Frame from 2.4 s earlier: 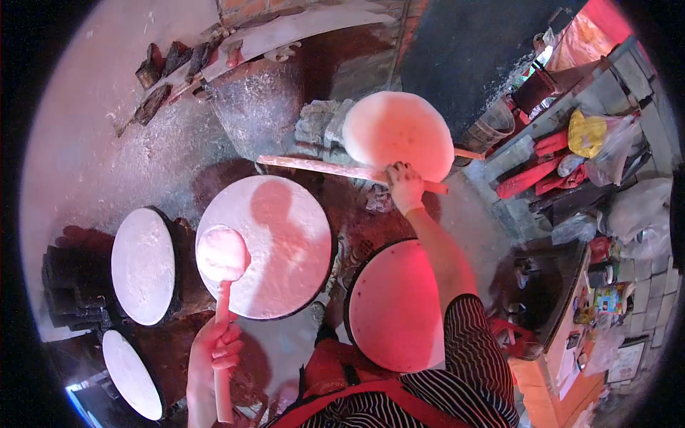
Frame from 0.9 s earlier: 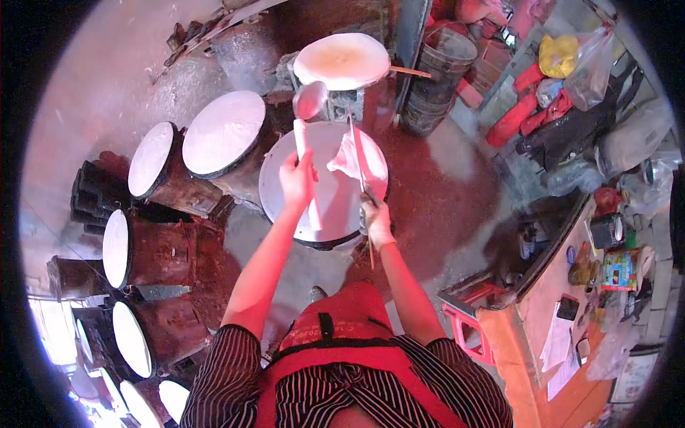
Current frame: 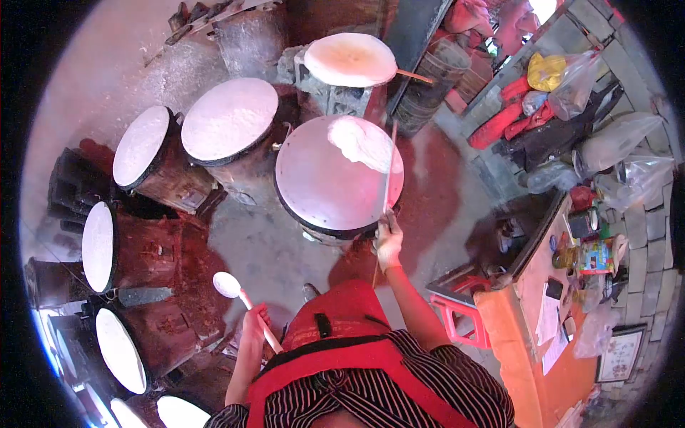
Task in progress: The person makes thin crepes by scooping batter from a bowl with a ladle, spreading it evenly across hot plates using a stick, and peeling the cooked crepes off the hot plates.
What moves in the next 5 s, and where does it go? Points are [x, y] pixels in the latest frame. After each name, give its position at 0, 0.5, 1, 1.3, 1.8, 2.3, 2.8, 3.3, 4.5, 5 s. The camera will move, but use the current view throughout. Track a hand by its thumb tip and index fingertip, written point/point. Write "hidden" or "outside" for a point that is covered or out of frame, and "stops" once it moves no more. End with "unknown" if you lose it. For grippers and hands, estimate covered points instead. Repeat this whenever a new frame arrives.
metal ladle with white handle: [244, 301] [256, 326] [307, 359] [320, 362] [332, 349] [257, 337] [243, 381] [253, 384] [271, 325] [308, 298]
long flat wooden spreading stick: [385, 198] [384, 190] [376, 179] [367, 171] [375, 193] [379, 247] [273, 211] [328, 231] [374, 204] [409, 215]
left hand: [261, 299]/[261, 304] [267, 315]/[268, 322] [310, 348]/[313, 344] [327, 352]/[327, 347] [344, 348]/[342, 340] [264, 339]/[269, 333] [245, 384]/[255, 377] [264, 389]/[267, 382] [289, 319]/[288, 319] [319, 300]/[319, 301]
right hand: [381, 216]/[386, 204] [396, 202]/[391, 192] [410, 195]/[398, 187] [388, 182]/[378, 177] [422, 206]/[409, 201] [422, 286]/[412, 279] [271, 217]/[276, 205] [326, 237]/[319, 231] [388, 227]/[382, 213] [406, 233]/[406, 222]

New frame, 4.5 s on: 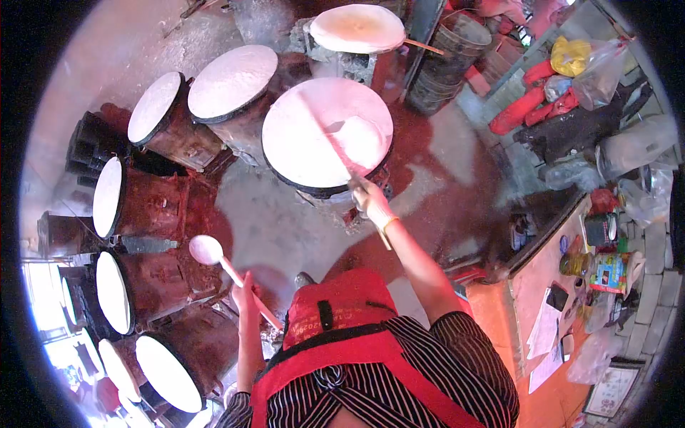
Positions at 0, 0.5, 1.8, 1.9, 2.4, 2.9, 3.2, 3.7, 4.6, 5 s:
metal ladle with white handle: [230, 273] [241, 240] [266, 217] [257, 224] [183, 293] [134, 343] [129, 357] [119, 352] [139, 402] [96, 347]
long flat wooden spreading stick: [342, 160] [378, 176] [317, 196] [360, 197] [217, 194] [127, 303] [116, 329] [87, 349] [95, 338] [84, 323]
thin round pale crepe: [113, 292] [113, 292] [113, 292] [113, 292] [113, 292] [113, 292] [110, 292] [85, 307] [120, 368] [118, 367]
left hand: [248, 270]/[248, 271] [251, 243]/[252, 246] [271, 213]/[272, 216] [263, 228]/[263, 231] [185, 292]/[187, 295] [134, 339]/[136, 341] [128, 354]/[130, 354] [118, 352]/[118, 347] [137, 400]/[139, 399] [95, 342]/[98, 346]
right hand: [356, 186]/[352, 171] [372, 194]/[375, 182] [350, 237]/[346, 222] [373, 231]/[371, 221] [257, 227]/[251, 221] [136, 279]/[132, 275] [115, 309]/[109, 309] [74, 326]/[74, 326] [101, 345]/[103, 343] [80, 294]/[75, 301]

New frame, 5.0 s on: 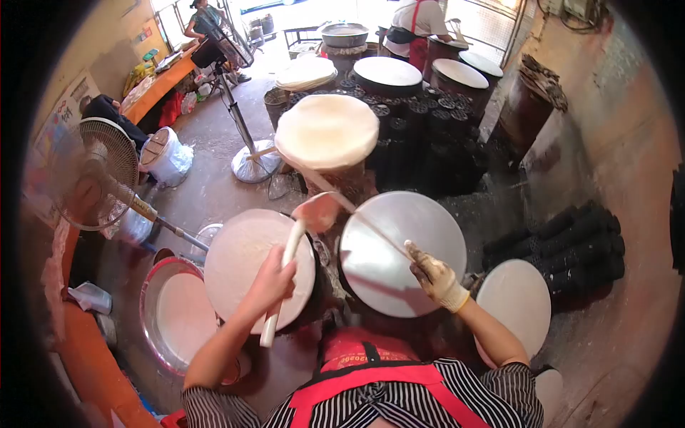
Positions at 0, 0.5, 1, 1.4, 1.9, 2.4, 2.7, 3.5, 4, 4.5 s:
metal ladle with white handle: [292, 248] [452, 268] [461, 234] [362, 331] [308, 354] [325, 363] [351, 375] outside [316, 406] [263, 397]
long flat wooden spreading stick: [364, 221] [475, 313] [464, 285] [442, 293] [444, 299] [431, 290] [427, 270] [445, 246] [465, 286] [379, 325]
left hand: [296, 261]/[292, 256] [451, 277]/[444, 266] [469, 238]/[461, 233] [371, 335]/[372, 328] [314, 355]/[317, 369] [331, 361]/[339, 372] [352, 371]/[359, 377] [340, 419]/[342, 424] [321, 397]/[320, 401] [268, 390]/[270, 394]
right hand: [416, 259]/[414, 237] [479, 336]/[476, 323] [456, 303]/[464, 287] [441, 302]/[433, 298] [445, 307]/[434, 311] [436, 295]/[433, 285] [431, 279]/[428, 270] [467, 260]/[457, 254] [462, 306]/[462, 296] [377, 372]/[388, 358]

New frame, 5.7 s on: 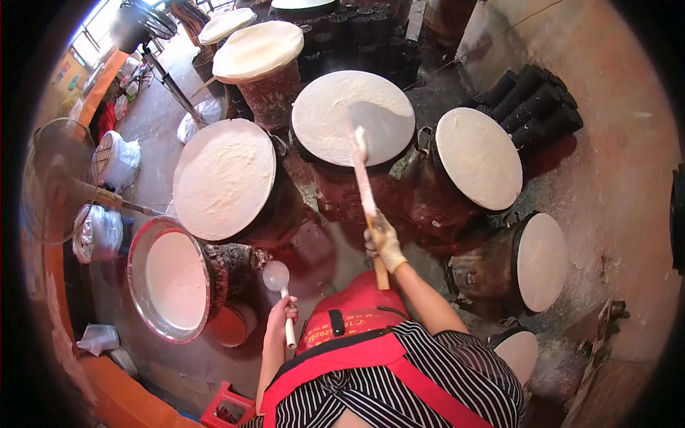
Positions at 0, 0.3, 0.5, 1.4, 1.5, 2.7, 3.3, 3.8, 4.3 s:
metal ladle with white handle: [285, 297] [313, 263] [333, 241] [330, 215] [318, 215] hidden [319, 163] [327, 151] [300, 216]
long flat wooden spreading stick: [366, 198] [372, 186] [410, 179] [415, 142] [395, 145] [369, 155] [413, 166] [415, 155] [360, 175]
left hand: [286, 293]/[292, 297] [317, 260]/[325, 265] [337, 241]/[345, 248] [330, 215]/[333, 215] [322, 218]/[329, 226] unknown
right hand: [372, 218]/[374, 207] [383, 200]/[379, 192] [423, 204]/[418, 196] [410, 158]/[412, 151] [391, 158]/[395, 148] [383, 176]/[383, 166] [420, 196]/[419, 186] [419, 175]/[418, 165] [401, 205]/[396, 193]

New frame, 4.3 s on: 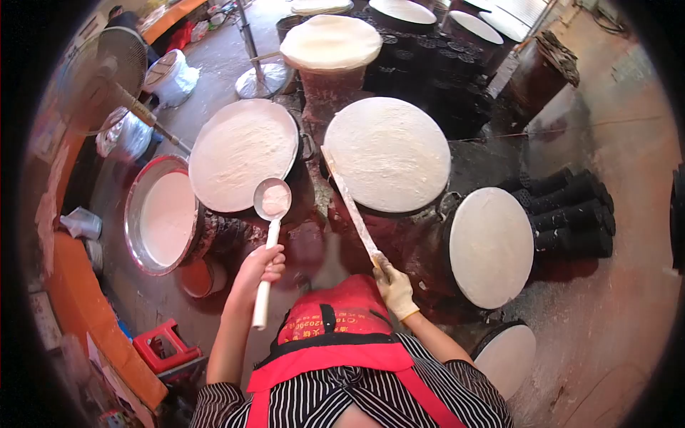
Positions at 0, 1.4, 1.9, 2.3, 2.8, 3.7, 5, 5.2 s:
metal ladle with white handle: [271, 241] [153, 231] [131, 236] [126, 240] [144, 196] [141, 202] [88, 211] [54, 208]
long flat wooden spreading stick: [356, 219] [292, 129] [260, 95] [239, 72] outside [250, 68] [124, 214] [95, 195]
thin round pale crepe: [243, 155] [243, 155] [243, 155] [242, 153] [290, 9] [328, 43] stops
left hand: [278, 243]/[277, 246] [154, 235]/[160, 231] [132, 238]/[137, 235] [127, 240]/[132, 237] [144, 196]/[149, 194] [137, 204]/[146, 196] [85, 211]/[89, 208] [52, 210]/[57, 204]
right hand: [380, 267]/[382, 252] [289, 151]/[294, 148] [270, 119]/[275, 117] [256, 98]/[263, 94] outside [295, 68]/[291, 49] [156, 249]/[141, 229] [131, 226]/[113, 210]

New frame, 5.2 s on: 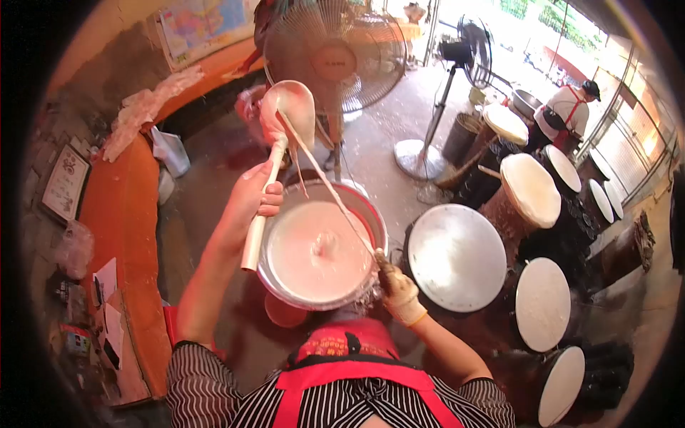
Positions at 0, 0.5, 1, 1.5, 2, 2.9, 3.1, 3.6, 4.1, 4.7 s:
metal ladle with white handle: [275, 160] [301, 194] [496, 226] [498, 249] [457, 248] [373, 296] [387, 302] [409, 329] [441, 302] [420, 281]
long flat wooden spreading stick: [337, 200] [385, 217] [522, 260] [501, 291] [490, 296] [473, 273] [469, 274] [480, 280] [485, 275] [494, 264]
left hand: [269, 157]/[283, 160] [299, 191]/[298, 200] [481, 237]/[482, 223] [500, 255]/[496, 251] [462, 258]/[456, 265] [381, 309]/[374, 313] [396, 316]/[390, 320] [420, 336]/[418, 337] [446, 311]/[442, 316] [421, 285]/[422, 285]
right hand: [382, 280]/[380, 251] [410, 286]/[415, 264] [521, 284]/[524, 265] [491, 326]/[495, 319] [489, 301]/[493, 293] [470, 280]/[473, 273] [473, 290]/[470, 283] [492, 295]/[486, 288] [507, 296]/[500, 291] [502, 274]/[499, 266]

